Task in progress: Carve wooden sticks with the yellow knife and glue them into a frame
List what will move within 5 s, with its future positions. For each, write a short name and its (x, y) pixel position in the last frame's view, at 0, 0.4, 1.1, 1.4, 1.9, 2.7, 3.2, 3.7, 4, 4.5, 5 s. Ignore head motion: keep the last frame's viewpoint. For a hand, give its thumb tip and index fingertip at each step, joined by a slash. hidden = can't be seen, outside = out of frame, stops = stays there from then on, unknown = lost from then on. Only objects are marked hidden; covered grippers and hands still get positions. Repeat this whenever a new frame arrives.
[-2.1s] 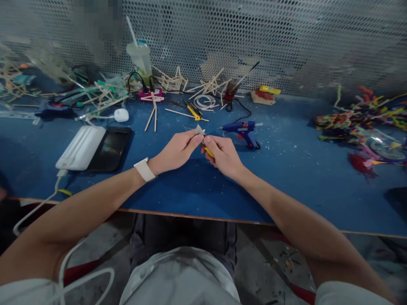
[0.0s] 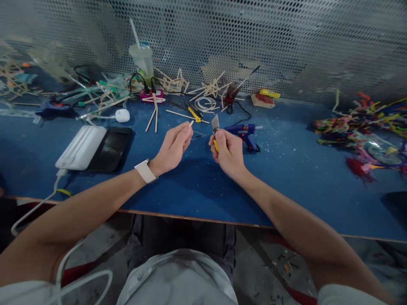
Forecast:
yellow utility knife: (216, 142) (208, 148) (208, 149) (208, 148) (209, 150) (209, 148) (208, 151) (208, 154) (208, 154) (208, 153) (209, 151)
short wooden stick: (192, 133) (197, 135) (197, 136) (195, 135) (197, 139) (195, 137) (195, 138) stops
right hand: (217, 127)/(210, 146) (206, 137)/(205, 153) (207, 134)/(205, 153) (207, 133)/(205, 151) (205, 137)/(206, 155) (205, 132)/(205, 151) (205, 135)/(205, 154) (203, 139)/(204, 158) (203, 139)/(204, 158) (203, 137)/(205, 156) (206, 134)/(206, 154)

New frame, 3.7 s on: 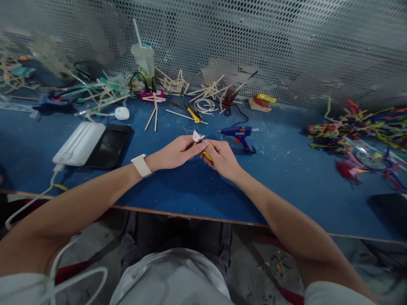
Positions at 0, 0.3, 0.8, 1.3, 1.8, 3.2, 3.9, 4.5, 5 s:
yellow utility knife: (206, 153) (206, 154) (207, 152) (207, 150) (214, 145) (207, 149) stops
short wooden stick: (195, 142) (194, 142) (195, 142) (196, 140) (192, 132) (196, 137) stops
left hand: (212, 144)/(196, 153) (212, 145)/(195, 153) (205, 146)/(196, 152) (209, 144)/(196, 148) (209, 138)/(186, 143) (208, 139)/(197, 146) (208, 140)/(197, 148) (209, 142)/(195, 150) (211, 139)/(198, 148)
right hand: (202, 138)/(202, 157) (202, 138)/(202, 157) (202, 136)/(203, 155) (205, 134)/(204, 153) (214, 128)/(210, 149) (206, 134)/(207, 154) stops

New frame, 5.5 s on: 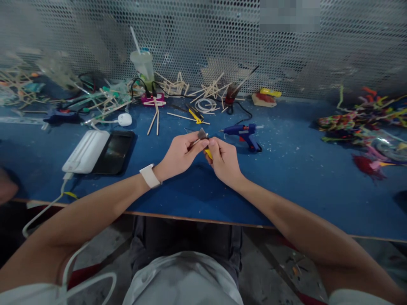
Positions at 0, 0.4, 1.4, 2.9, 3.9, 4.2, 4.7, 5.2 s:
yellow utility knife: (208, 152) (209, 149) (209, 153) (212, 144) (212, 151) stops
left hand: (213, 140)/(202, 150) (214, 137)/(196, 151) (207, 148)/(195, 157) (217, 146)/(200, 155) (208, 141)/(199, 149) (207, 140)/(200, 149) (208, 141)/(202, 148) (207, 137)/(196, 150)
right hand: (209, 137)/(210, 158) (211, 136)/(210, 156) (205, 139)/(211, 158) (217, 128)/(212, 152) (210, 136)/(215, 157) stops

